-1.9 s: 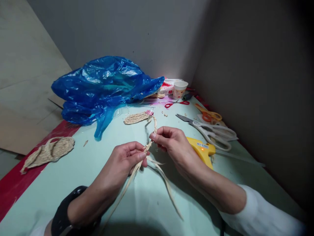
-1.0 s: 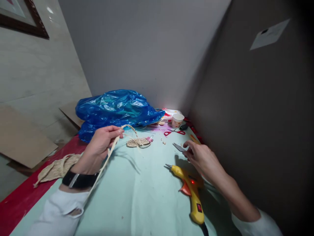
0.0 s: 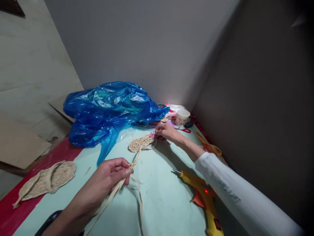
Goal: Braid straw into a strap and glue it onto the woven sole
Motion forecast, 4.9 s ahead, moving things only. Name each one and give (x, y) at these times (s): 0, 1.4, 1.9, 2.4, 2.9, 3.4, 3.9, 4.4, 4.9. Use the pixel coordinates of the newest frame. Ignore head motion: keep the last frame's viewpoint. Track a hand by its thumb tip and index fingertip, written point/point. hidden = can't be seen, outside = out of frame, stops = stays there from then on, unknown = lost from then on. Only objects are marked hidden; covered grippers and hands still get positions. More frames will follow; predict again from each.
braided straw strands: (133, 165) (136, 167) (141, 173) (146, 177) (148, 178) (151, 177) (157, 173) (155, 178) (149, 184)
pink binder clip: (153, 136) (151, 160) (145, 171) (151, 172) (153, 172) (157, 167) (162, 162) (158, 167) (148, 170)
left hand: (136, 166)/(130, 172) (140, 166)/(136, 172) (146, 173)/(142, 179) (150, 176)/(147, 180) (148, 179)/(148, 171) (147, 186)/(150, 191) (152, 195)/(160, 186) (153, 177)/(156, 186) (154, 172)/(156, 183)
right hand: (151, 133)/(153, 133) (155, 154)/(154, 155) (148, 166)/(148, 165) (158, 174)/(157, 170) (148, 181)/(156, 201) (155, 177)/(152, 191) (158, 171)/(157, 185) (158, 177)/(161, 194) (152, 184)/(143, 190)

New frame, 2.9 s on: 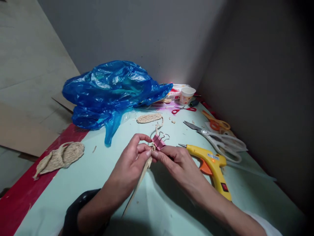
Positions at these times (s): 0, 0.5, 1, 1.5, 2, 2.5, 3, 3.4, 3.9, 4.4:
braided straw strands: (153, 148) (156, 147) (161, 143) (160, 147) (155, 153) (151, 161) (150, 163) (157, 151) (158, 130) (160, 137)
pink binder clip: (158, 142) (162, 136) (168, 132) (163, 136) (152, 139) (152, 148) (149, 153) (157, 139) (159, 121) (158, 127)
woven straw sole without strap: (149, 118) (149, 118) (149, 118) (149, 118) (149, 118) (149, 118) (149, 118) (149, 118) (152, 111) (154, 109)
left hand: (153, 149)/(152, 143) (153, 154)/(156, 159) (158, 163)/(166, 155) (158, 145)/(161, 154) (158, 141)/(161, 152) (157, 148)/(155, 162) (144, 132)/(139, 142) (154, 123)/(151, 121) (150, 109)/(147, 105) (152, 115)/(157, 114)
right hand: (153, 151)/(162, 168) (160, 145)/(158, 159) (163, 140)/(163, 154) (163, 145)/(167, 160) (157, 153)/(148, 158) (153, 159)/(153, 170) (155, 168)/(154, 178) (164, 154)/(162, 160) (156, 129)/(159, 133) (158, 135)/(162, 139)

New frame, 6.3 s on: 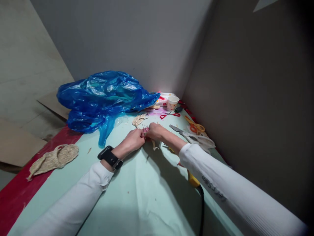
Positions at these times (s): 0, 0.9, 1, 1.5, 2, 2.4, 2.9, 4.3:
yellow hot glue gun: (189, 170) (189, 170) (189, 170) (187, 157) (186, 149) (190, 147) stops
left hand: (149, 138)/(147, 135) (149, 133)/(148, 132) (149, 135)/(148, 133) (149, 138)/(148, 138) (149, 139)/(148, 140) (149, 138)/(148, 140) (150, 139)/(147, 138) (145, 135)/(146, 142)
right hand: (144, 133)/(147, 132) (144, 146)/(145, 144) (140, 148)/(142, 146) (178, 148)/(183, 150) (183, 133)/(184, 133) (143, 140)/(147, 142) (145, 140)/(149, 140) (145, 136)/(147, 140)

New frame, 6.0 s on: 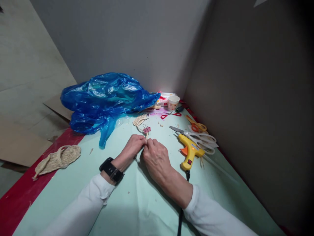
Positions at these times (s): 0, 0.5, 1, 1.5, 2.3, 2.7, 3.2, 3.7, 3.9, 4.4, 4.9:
left hand: (151, 140)/(150, 139) (150, 141)/(149, 142) (150, 143)/(148, 142) (147, 147)/(147, 150) (149, 138)/(148, 144) (151, 143)/(149, 144) (151, 143)/(149, 141) (151, 141)/(148, 139) (151, 142)/(148, 140) stops
right hand: (149, 151)/(144, 150) (151, 138)/(151, 138) (145, 140)/(149, 145) (146, 140)/(149, 143) (146, 140)/(147, 142) (149, 141)/(152, 148) (148, 143)/(152, 149) (153, 147)/(151, 150) (152, 150)/(147, 151) (151, 142)/(149, 140) (144, 141)/(148, 148)

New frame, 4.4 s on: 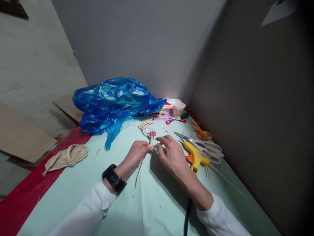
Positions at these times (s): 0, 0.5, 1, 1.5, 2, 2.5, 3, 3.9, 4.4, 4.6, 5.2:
left hand: (155, 146)/(154, 148) (155, 146)/(154, 146) (151, 149)/(149, 154) (154, 163)/(157, 161) (159, 147)/(157, 152) (156, 148)/(152, 150) (155, 147)/(153, 147) (155, 148)/(152, 154) (155, 154)/(150, 157) (156, 156)/(154, 160) (159, 147)/(156, 155)
right hand: (157, 146)/(154, 144) (150, 145)/(153, 153) (150, 145)/(155, 152) (150, 144)/(151, 152) (152, 145)/(153, 154) (160, 152)/(157, 158) (157, 161)/(152, 158) (150, 145)/(153, 154) (151, 146)/(155, 156) (151, 145)/(153, 154) (152, 145)/(153, 154)

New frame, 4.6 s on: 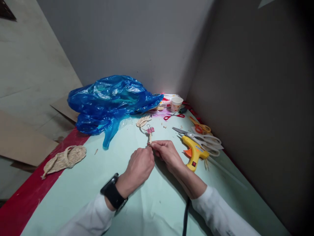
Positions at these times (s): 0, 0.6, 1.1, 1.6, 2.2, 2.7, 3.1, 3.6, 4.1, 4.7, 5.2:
left hand: (155, 152)/(153, 156) (157, 143)/(154, 152) (154, 144)/(151, 149) (154, 145)/(150, 152) (154, 144)/(151, 154) (151, 148)/(148, 154) (149, 149)/(147, 155) (149, 149)/(151, 154) (156, 158)/(158, 158) (155, 146)/(153, 150) (152, 148)/(149, 154)
right hand: (149, 141)/(151, 150) (150, 142)/(151, 151) (157, 151)/(153, 156) (159, 154)/(156, 156) (153, 161)/(150, 159) (154, 144)/(152, 146) (149, 146)/(153, 156) (154, 146)/(150, 152) (152, 145)/(150, 151) (154, 148)/(152, 155) (157, 153)/(155, 158)

